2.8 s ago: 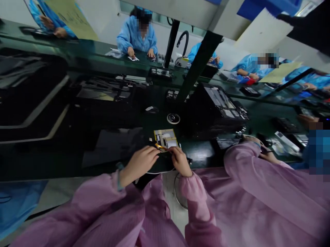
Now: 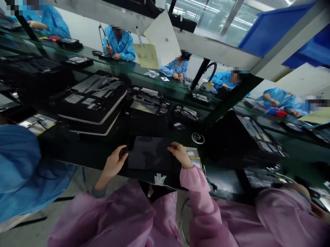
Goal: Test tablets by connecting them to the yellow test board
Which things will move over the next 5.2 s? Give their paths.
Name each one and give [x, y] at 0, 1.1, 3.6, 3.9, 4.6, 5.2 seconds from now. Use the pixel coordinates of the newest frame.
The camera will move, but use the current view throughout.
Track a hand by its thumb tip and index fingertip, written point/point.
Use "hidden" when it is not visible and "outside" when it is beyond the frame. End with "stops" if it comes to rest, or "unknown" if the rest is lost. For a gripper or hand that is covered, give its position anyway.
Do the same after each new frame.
black tablet screen assembly: [148, 153] [150, 154] [191, 103] [190, 102] [182, 101] [161, 97]
black tablet screen assembly: [148, 105] [148, 105] [148, 105] [148, 105] [151, 104] [148, 157]
left hand: [127, 152]/[127, 146] [134, 150]/[131, 144] unknown
right hand: [168, 147]/[169, 145] [174, 161]/[179, 155] [190, 111]/[193, 107] [182, 112]/[184, 109] [168, 101]/[171, 102] [169, 142]/[171, 139]

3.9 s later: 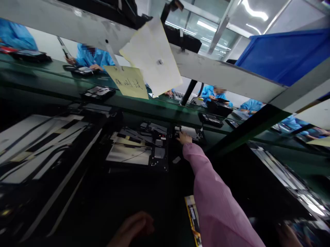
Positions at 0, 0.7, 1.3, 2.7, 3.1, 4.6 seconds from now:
black tablet screen assembly: [189, 133] [176, 136] [156, 141] stops
black tablet screen assembly: [137, 148] [138, 147] outside outside outside outside
left hand: [144, 218]/[150, 220] [139, 173]/[139, 173] outside outside outside outside
right hand: [177, 139]/[178, 134] [162, 137]/[165, 136] [173, 222]/[173, 206] outside outside [179, 229]/[175, 221]

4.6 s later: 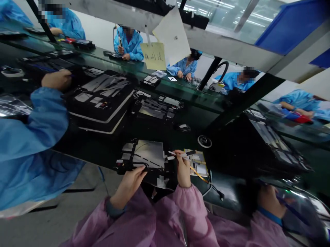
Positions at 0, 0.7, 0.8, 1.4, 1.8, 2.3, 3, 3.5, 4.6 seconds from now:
black tablet screen assembly: [147, 157] [148, 151] [148, 152] [151, 150] [151, 152] [151, 144] [147, 161] [147, 163] [150, 153]
left hand: [144, 175]/[150, 175] [130, 161]/[130, 149] [129, 160]/[129, 148] [181, 159]/[184, 159] [139, 160]/[141, 147] [122, 147]/[125, 143] [136, 141]/[134, 142] [130, 172]/[131, 155] [191, 159]/[197, 157]
right hand: [177, 153]/[175, 151] [180, 157]/[175, 155] [180, 157]/[176, 156] [184, 161]/[183, 159] [175, 158]/[170, 161] [177, 135]/[173, 142] [182, 150]/[179, 153] [178, 160]/[175, 155] [193, 179]/[191, 175]

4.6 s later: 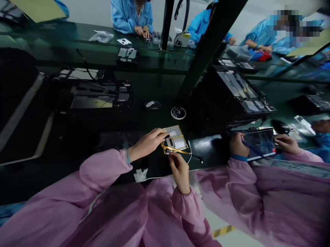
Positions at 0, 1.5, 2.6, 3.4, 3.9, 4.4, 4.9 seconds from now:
left hand: [163, 140]/[170, 135] [159, 143]/[157, 145] [161, 153]/[161, 148] [159, 165]/[164, 163] [155, 159]/[160, 158] [154, 154]/[156, 155] [155, 152]/[155, 154]
right hand: [171, 159]/[168, 155] [168, 142]/[164, 142] [186, 146]/[179, 142] [181, 159]/[177, 156] [168, 160]/[163, 159] [160, 151]/[153, 150] [160, 151]/[155, 153]

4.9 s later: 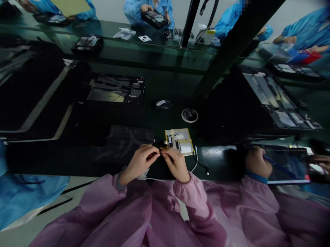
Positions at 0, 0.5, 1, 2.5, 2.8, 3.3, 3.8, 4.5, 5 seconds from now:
left hand: [158, 153]/[158, 155] [158, 152]/[159, 152] [159, 153]/[160, 155] [86, 138]/[90, 131] [92, 131]/[99, 130] [84, 134]/[96, 130] [90, 135]/[97, 130] [73, 133]/[97, 128] [71, 132]/[97, 129]
right hand: [164, 154]/[159, 155] [164, 154]/[159, 154] [162, 153]/[159, 156] [180, 137]/[178, 133] [173, 149]/[170, 139] [126, 151]/[122, 139] [95, 128]/[94, 119] [94, 119]/[97, 119] [126, 164]/[123, 164]

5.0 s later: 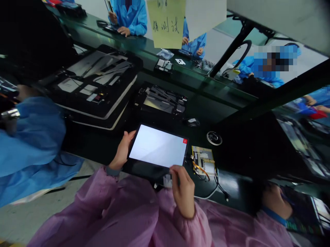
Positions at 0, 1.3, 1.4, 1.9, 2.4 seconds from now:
left hand: [127, 130]/[140, 131] [131, 132]/[139, 131] [131, 132]/[139, 132] [134, 136]/[137, 132] [135, 136]/[134, 133]
right hand: [173, 172]/[168, 171] [176, 179]/[183, 168] [177, 180]/[183, 168] [182, 180]/[184, 169] [164, 178]/[163, 169]

